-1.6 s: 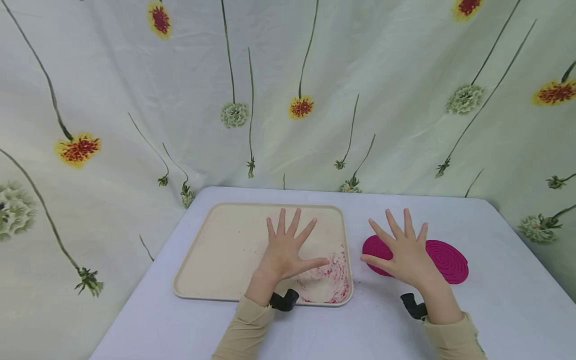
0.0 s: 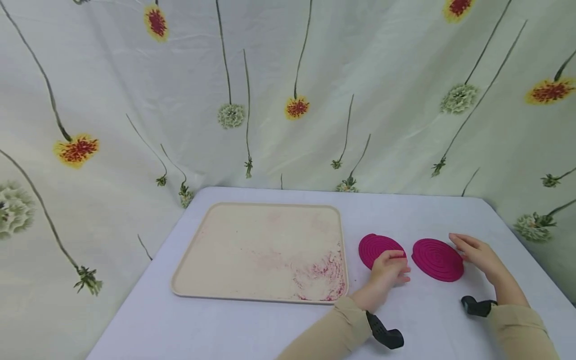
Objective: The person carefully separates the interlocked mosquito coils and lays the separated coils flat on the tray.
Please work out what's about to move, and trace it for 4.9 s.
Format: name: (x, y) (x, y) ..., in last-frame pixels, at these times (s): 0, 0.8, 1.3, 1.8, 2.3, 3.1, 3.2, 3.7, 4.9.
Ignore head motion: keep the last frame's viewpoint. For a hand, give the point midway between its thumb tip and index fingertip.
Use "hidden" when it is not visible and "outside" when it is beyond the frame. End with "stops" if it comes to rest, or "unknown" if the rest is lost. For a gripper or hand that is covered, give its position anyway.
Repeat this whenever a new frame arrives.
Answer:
pink spiral mosquito coil: (437, 259) (432, 262) (433, 264) (430, 254) (387, 232) (336, 231) (335, 231) (328, 231) (326, 233)
pink spiral mosquito coil: (438, 260) (433, 263) (434, 265) (431, 255) (388, 232) (337, 232) (336, 232) (330, 231) (331, 234)
left hand: (394, 257) (404, 265) (404, 265) (397, 257) (354, 235) (304, 227) (307, 228) (315, 226) (316, 230)
right hand: (441, 237) (437, 249) (440, 254) (437, 243) (398, 223) (345, 233) (342, 233) (324, 230) (321, 232)

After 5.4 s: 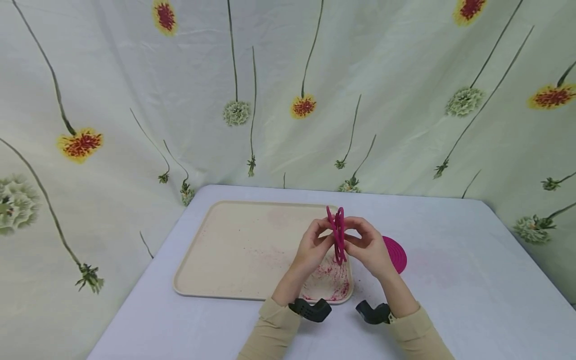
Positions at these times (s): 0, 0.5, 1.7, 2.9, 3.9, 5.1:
pink spiral mosquito coil: (336, 234) (337, 235) (325, 241) (327, 241) (328, 220) (324, 224)
pink spiral mosquito coil: (340, 235) (340, 236) (350, 246) (348, 245) (351, 224) (353, 233)
left hand: (323, 231) (325, 232) (302, 232) (311, 231) (308, 216) (308, 221)
right hand: (330, 232) (330, 233) (347, 236) (345, 236) (351, 217) (348, 228)

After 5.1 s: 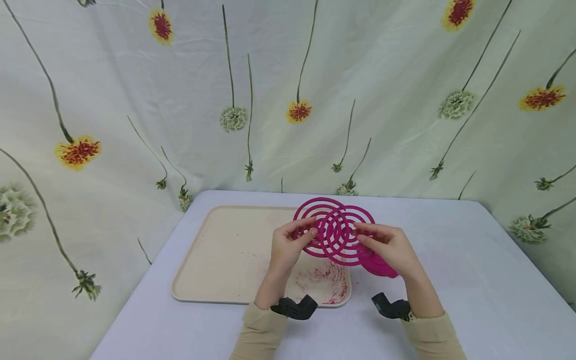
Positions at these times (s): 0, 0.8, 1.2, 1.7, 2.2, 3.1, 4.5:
pink spiral mosquito coil: (320, 227) (319, 209) (321, 238) (318, 230) (318, 209) (321, 239) (311, 205)
pink spiral mosquito coil: (349, 235) (350, 210) (354, 237) (350, 231) (352, 209) (358, 235) (351, 206)
left hand: (304, 224) (315, 220) (307, 231) (301, 221) (305, 214) (306, 235) (308, 215)
right hand: (345, 231) (344, 218) (348, 234) (343, 231) (342, 218) (348, 236) (329, 222)

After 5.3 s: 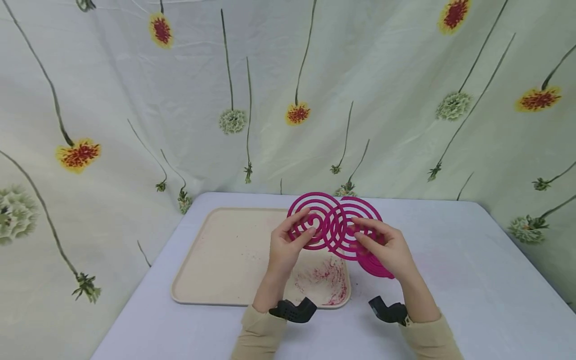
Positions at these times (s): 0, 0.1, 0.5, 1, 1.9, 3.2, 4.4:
pink spiral mosquito coil: (315, 221) (314, 218) (315, 207) (315, 207) (310, 226) (308, 216) (304, 216)
pink spiral mosquito coil: (355, 228) (356, 226) (357, 213) (346, 212) (352, 233) (356, 236) (348, 218)
left hand: (300, 218) (300, 216) (303, 214) (306, 215) (291, 220) (293, 217) (282, 212)
right hand: (343, 229) (344, 225) (345, 216) (336, 221) (348, 227) (356, 226) (354, 213)

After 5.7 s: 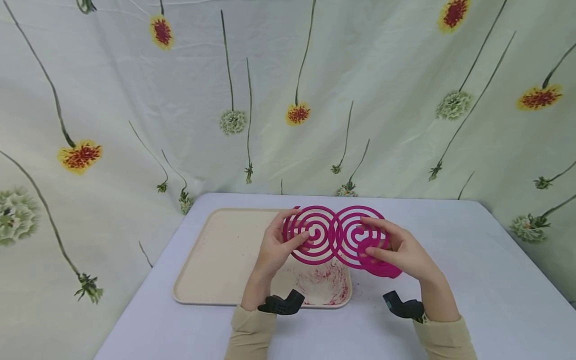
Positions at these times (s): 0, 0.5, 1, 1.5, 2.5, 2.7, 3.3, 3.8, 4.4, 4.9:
pink spiral mosquito coil: (312, 234) (315, 215) (305, 211) (316, 223) (314, 220) (310, 219) (321, 222) (314, 218) (300, 219) (284, 222)
pink spiral mosquito coil: (360, 237) (362, 211) (352, 209) (361, 230) (361, 207) (361, 217) (371, 206) (363, 209) (348, 224) (334, 226)
left hand: (293, 222) (304, 220) (284, 210) (295, 215) (285, 215) (283, 213) (293, 218) (285, 215) (271, 213) (258, 214)
right hand: (352, 234) (353, 214) (346, 219) (357, 226) (358, 213) (359, 218) (371, 209) (371, 209) (353, 221) (336, 228)

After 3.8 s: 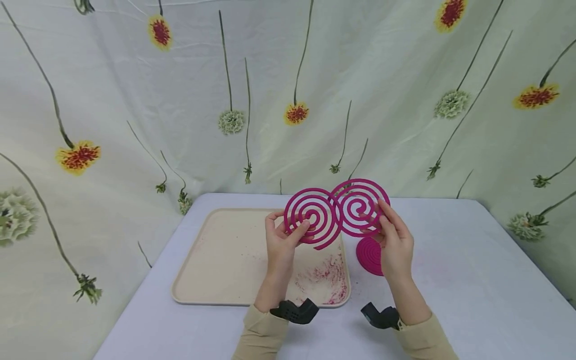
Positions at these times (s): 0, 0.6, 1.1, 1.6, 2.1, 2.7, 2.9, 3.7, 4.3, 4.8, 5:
pink spiral mosquito coil: (312, 217) (298, 219) (283, 222) (273, 224) stops
pink spiral mosquito coil: (361, 208) (346, 224) (332, 225) (321, 215) (315, 222) (316, 227) stops
left hand: (284, 215) (270, 213) (257, 214) (249, 216) (247, 223) (245, 221) (246, 219) (327, 223) (350, 245) stops
right hand: (369, 208) (352, 221) (334, 227) (326, 219) (319, 222) (320, 230) (323, 230) (382, 230) (385, 239) (386, 242) (388, 246)

